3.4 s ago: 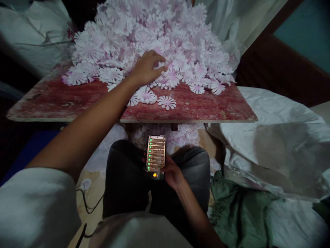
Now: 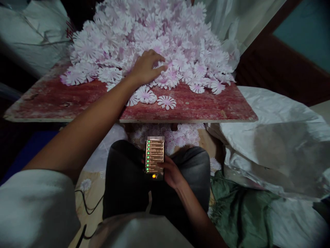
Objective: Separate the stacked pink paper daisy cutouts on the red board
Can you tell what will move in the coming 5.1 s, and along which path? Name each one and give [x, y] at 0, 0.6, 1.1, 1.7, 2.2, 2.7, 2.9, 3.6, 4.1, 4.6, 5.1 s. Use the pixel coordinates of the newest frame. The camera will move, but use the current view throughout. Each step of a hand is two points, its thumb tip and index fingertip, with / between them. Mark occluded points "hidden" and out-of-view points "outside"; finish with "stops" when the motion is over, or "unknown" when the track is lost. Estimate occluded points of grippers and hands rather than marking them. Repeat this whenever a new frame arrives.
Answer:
right hand: [159, 166]/[153, 153] [161, 157]/[154, 151] [159, 164]/[154, 150] [158, 160]/[155, 150] [158, 167]/[155, 151] [157, 167]/[154, 151] [157, 166]/[154, 151] [155, 172]/[153, 151] [156, 167]/[153, 151] stops

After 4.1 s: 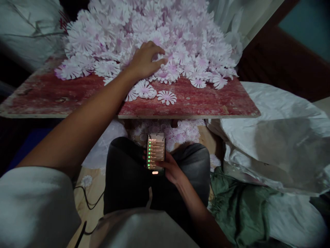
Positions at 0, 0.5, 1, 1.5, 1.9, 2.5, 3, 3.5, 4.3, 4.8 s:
right hand: [156, 164]/[153, 148] [156, 164]/[153, 148] [156, 164]/[153, 148] [156, 162]/[153, 148] [156, 162]/[153, 148] [156, 163]/[153, 148] [156, 163]/[153, 148] [159, 157]/[154, 148] [158, 161]/[155, 148] [158, 161]/[154, 148]

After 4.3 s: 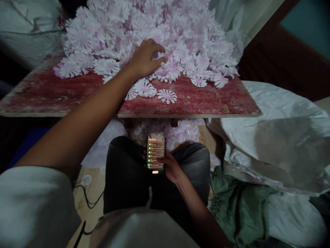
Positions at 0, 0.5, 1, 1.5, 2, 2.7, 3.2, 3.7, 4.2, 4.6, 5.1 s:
right hand: [158, 161]/[154, 147] [158, 160]/[154, 147] [158, 158]/[154, 147] [158, 158]/[154, 147] [159, 157]/[154, 147] [162, 152]/[153, 147] [161, 153]/[154, 147] [161, 155]/[155, 147] [159, 159]/[154, 147] [158, 161]/[154, 148] [159, 165]/[154, 148]

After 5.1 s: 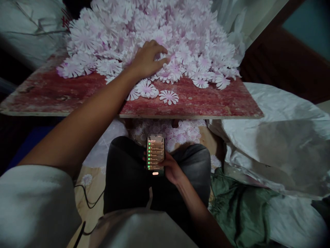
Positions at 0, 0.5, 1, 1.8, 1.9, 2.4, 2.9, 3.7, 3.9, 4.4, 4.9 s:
right hand: [159, 165]/[155, 149] [159, 160]/[154, 148] [159, 160]/[154, 148] [160, 163]/[153, 149] [159, 163]/[153, 149] [156, 174]/[153, 150] [156, 177]/[153, 148] stops

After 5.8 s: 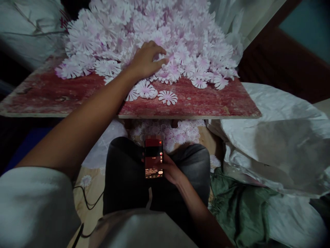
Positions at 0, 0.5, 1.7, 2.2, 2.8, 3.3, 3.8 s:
smartphone: [154, 158] [153, 158] [156, 143] [153, 141] [150, 140] stops
left hand: [169, 62]/[169, 56] [169, 62]/[170, 57] [167, 60]/[166, 55] [166, 61]/[165, 57] [164, 53]/[164, 54] [158, 44]/[156, 51] [161, 46]/[156, 56]
right hand: [155, 168]/[152, 151] [163, 150]/[149, 151] [157, 135]/[153, 139] unknown

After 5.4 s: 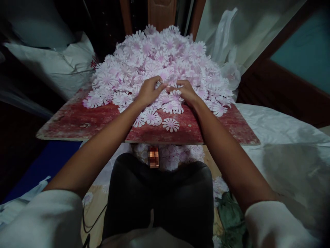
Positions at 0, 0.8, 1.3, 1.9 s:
right hand: [166, 86]/[169, 90] [172, 78]/[173, 84] [168, 83]/[171, 85] [168, 83]/[173, 88]

